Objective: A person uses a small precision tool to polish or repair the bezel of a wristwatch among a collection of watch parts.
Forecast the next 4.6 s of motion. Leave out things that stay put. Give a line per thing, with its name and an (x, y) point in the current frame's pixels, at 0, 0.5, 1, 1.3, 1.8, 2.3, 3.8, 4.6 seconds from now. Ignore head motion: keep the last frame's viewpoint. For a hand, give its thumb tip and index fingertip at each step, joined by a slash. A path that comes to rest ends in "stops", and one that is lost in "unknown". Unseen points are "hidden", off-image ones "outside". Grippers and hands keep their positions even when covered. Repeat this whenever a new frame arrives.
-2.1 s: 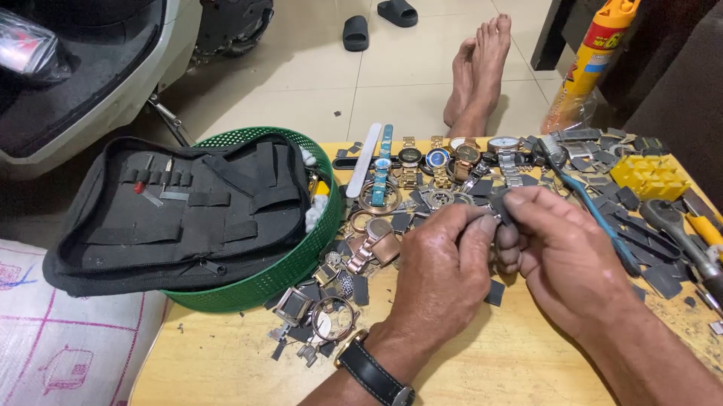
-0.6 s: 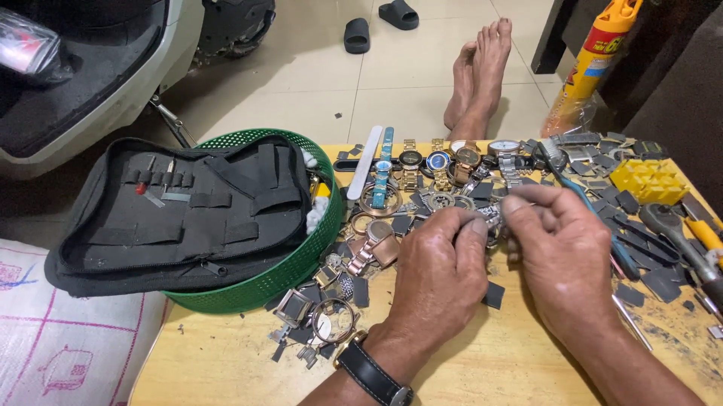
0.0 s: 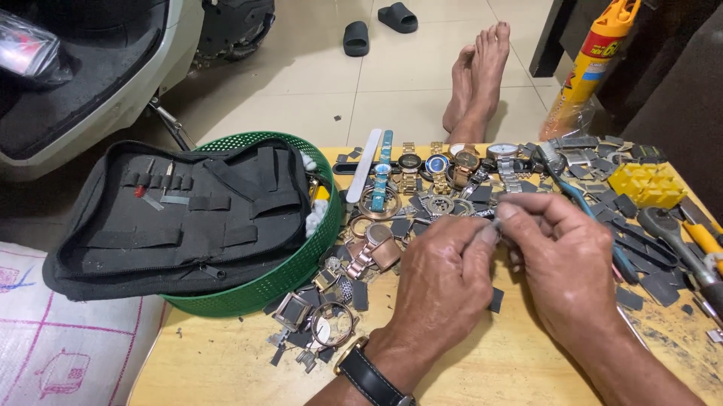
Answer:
small sandpaper piece: (498, 221) (515, 201) (494, 212) (493, 219) (490, 224) (492, 213) (498, 212) (487, 222)
left hand: (486, 237)/(497, 244) (483, 234)/(494, 242) (480, 234)/(492, 251) (470, 223)/(484, 254) (472, 232)/(484, 250) (489, 232)/(487, 257) (481, 234)/(499, 225) (486, 241)/(493, 252)
right hand: (505, 221)/(502, 204) (510, 212)/(518, 191) (507, 209)/(496, 224) (505, 210)/(498, 236) (503, 217)/(493, 231) (509, 210)/(488, 219) (510, 204)/(500, 214) (498, 218)/(494, 196)

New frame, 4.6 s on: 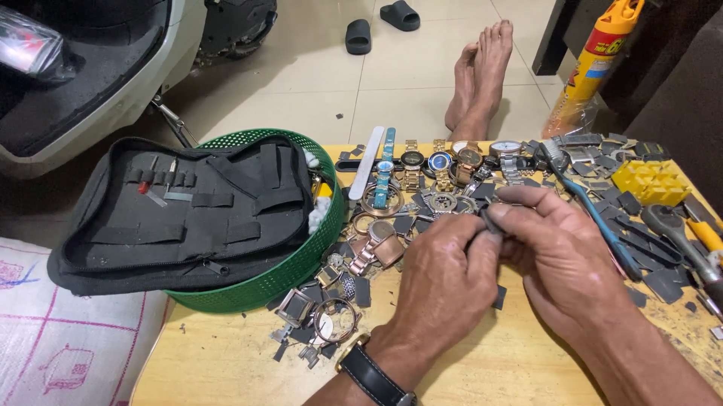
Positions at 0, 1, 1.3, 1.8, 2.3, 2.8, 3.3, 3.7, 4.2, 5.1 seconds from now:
round metal watch case ring: hidden hidden (500, 223) (491, 216) (483, 205) (464, 200) (467, 201) (468, 204) (456, 202) (462, 199)
small sandpaper piece: (489, 219) (488, 216) (507, 204) (507, 202) (504, 207) (530, 218) (560, 239) stops
blue-handled toothbrush: (591, 209) (591, 209) (591, 209) (591, 209) (591, 209) (591, 209) (591, 209) (584, 170) (521, 228) (527, 225)
left hand: (488, 237)/(496, 249) (485, 238)/(492, 249) (492, 241)/(497, 246) (476, 226)/(492, 222) (475, 217)/(484, 225) (460, 207)/(477, 198) (466, 208)/(482, 212) (444, 193)/(474, 204) (444, 202)/(461, 189) (454, 205)/(460, 183)
right hand: (501, 215)/(497, 193) (499, 218)/(498, 197) (516, 199)/(517, 192) (519, 198)/(517, 189) (522, 202)/(504, 194) (553, 228)/(546, 210) (619, 195)/(622, 183) (594, 187)/(594, 192) (540, 245)/(535, 243) (550, 238)/(546, 234)

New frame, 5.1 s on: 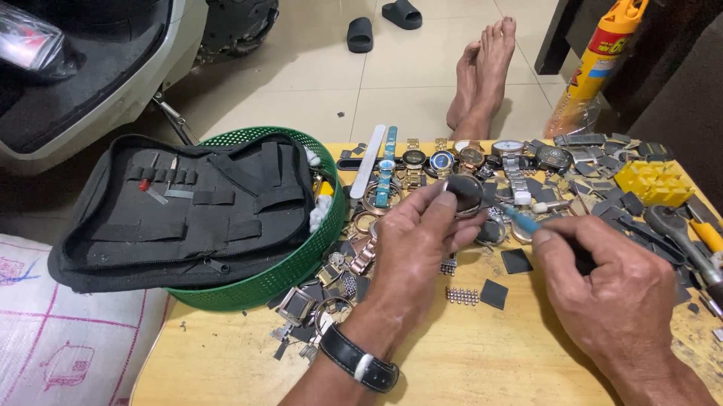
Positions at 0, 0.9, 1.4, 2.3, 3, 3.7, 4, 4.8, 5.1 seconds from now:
round metal watch case ring: (463, 198) (445, 192) (464, 195) (471, 191) (444, 189) (456, 202) (470, 210) (452, 207) (458, 206)
blue-handled toothbrush: (529, 224) (536, 220) (520, 235) (547, 212) (523, 232) (537, 222) (611, 198) (528, 244) (530, 241)
left hand: (455, 204)/(461, 182) (418, 194)/(444, 181) (444, 197)/(469, 189) (449, 198)/(465, 186) (414, 189)/(425, 189) (436, 186)/(447, 187) (452, 190)/(473, 186) (461, 223)/(457, 174) (437, 192)/(463, 178)
right hand: (551, 237)/(548, 234) (570, 230)/(561, 243) (547, 241)/(544, 247) (581, 221)/(576, 228) (568, 236)/(563, 242) (581, 225)/(577, 235) (645, 211)/(648, 212) (558, 251)/(567, 269) (562, 248)/(567, 258)

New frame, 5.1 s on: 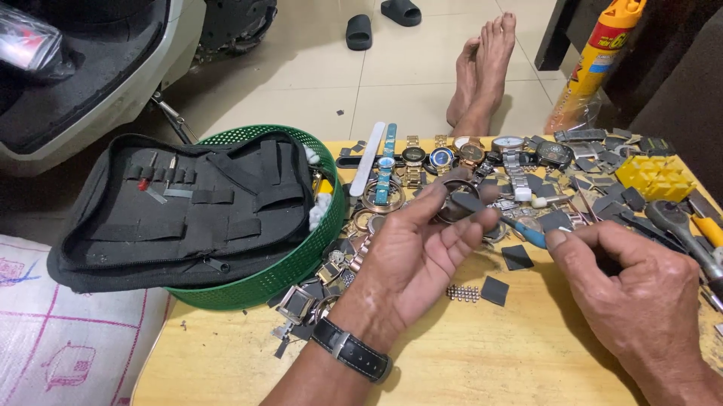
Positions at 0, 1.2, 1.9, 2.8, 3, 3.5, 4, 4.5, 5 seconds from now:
round metal watch case ring: (458, 202) (477, 214) (467, 219) (485, 227) (490, 228) (496, 232) (495, 228) (482, 229) (492, 232)
small sandpaper piece: (564, 231) (564, 231) (559, 236) (529, 213) (515, 225) (508, 233) (515, 224) (526, 215) (503, 222)
blue-handled toothbrush: (530, 235) (625, 200) (650, 222) stops
left hand: (436, 188)/(463, 174) (492, 224)/(484, 191) (498, 233)/(481, 189) (499, 243)/(478, 195) (498, 246)/(489, 201) (490, 233)/(484, 210) (485, 224)/(480, 192) (494, 229)/(495, 215) (492, 234)/(500, 232)
right hand: (562, 244)/(567, 254) (657, 218)/(671, 214) (571, 234)/(589, 222) (542, 225)/(546, 201) (523, 232)/(518, 206) (527, 228)/(513, 205) (528, 222)/(529, 209) (549, 215)/(547, 199) (517, 227)/(503, 216)

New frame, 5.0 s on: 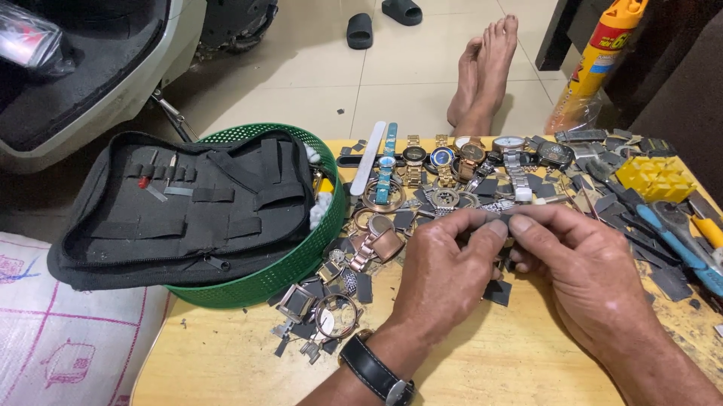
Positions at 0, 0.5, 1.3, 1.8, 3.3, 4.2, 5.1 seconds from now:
round metal watch case ring: (497, 232) (505, 240) (508, 238) (509, 234) (502, 228) (511, 240) (501, 239)
left hand: (498, 235)/(505, 232) (500, 240)/(519, 228) (507, 237)/(504, 236) (511, 235)/(508, 231) (494, 232)/(501, 213) (498, 237)/(499, 227) (490, 231)/(492, 220)
right hand: (522, 227)/(508, 217) (537, 217)/(515, 201) (545, 216)/(527, 214) (540, 217)/(522, 209) (534, 221)/(521, 220) (534, 218)/(522, 204) (523, 219)/(510, 196)

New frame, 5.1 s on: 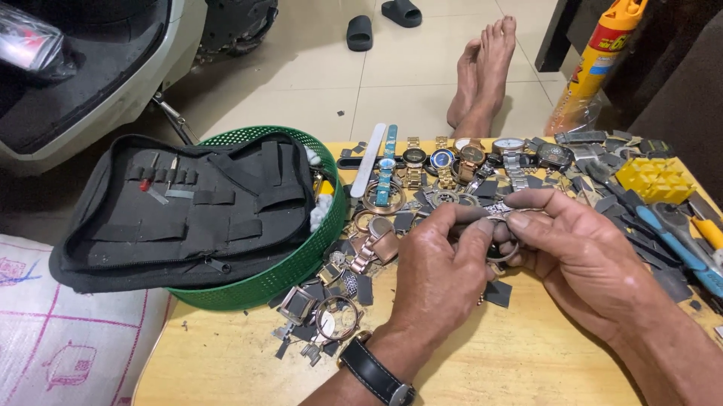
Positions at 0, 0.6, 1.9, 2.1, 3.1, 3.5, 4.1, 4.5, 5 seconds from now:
round metal watch case ring: (499, 239) (505, 242) (515, 244) (502, 236) (507, 224) (501, 222) (492, 216) (481, 212) (496, 222)
small sandpaper piece: (512, 217) (505, 216) (512, 216) (528, 208) (524, 206) (523, 211) (520, 208) (514, 218) (516, 211)
left hand: (488, 232)/(490, 221) (493, 234)/(496, 229) (504, 241)/(517, 225) (485, 235)/(491, 215) (489, 225)/(485, 211) (484, 220)/(484, 212) (472, 216)/(474, 203) (465, 212)/(462, 196) (478, 224)/(478, 210)
right hand: (521, 219)/(508, 197) (518, 215)/(510, 201) (523, 213)/(511, 201) (529, 214)/(514, 189) (534, 199)/(521, 191) (534, 203)/(518, 191) (536, 204)/(520, 193) (530, 209)/(515, 190) (529, 209)/(516, 195)

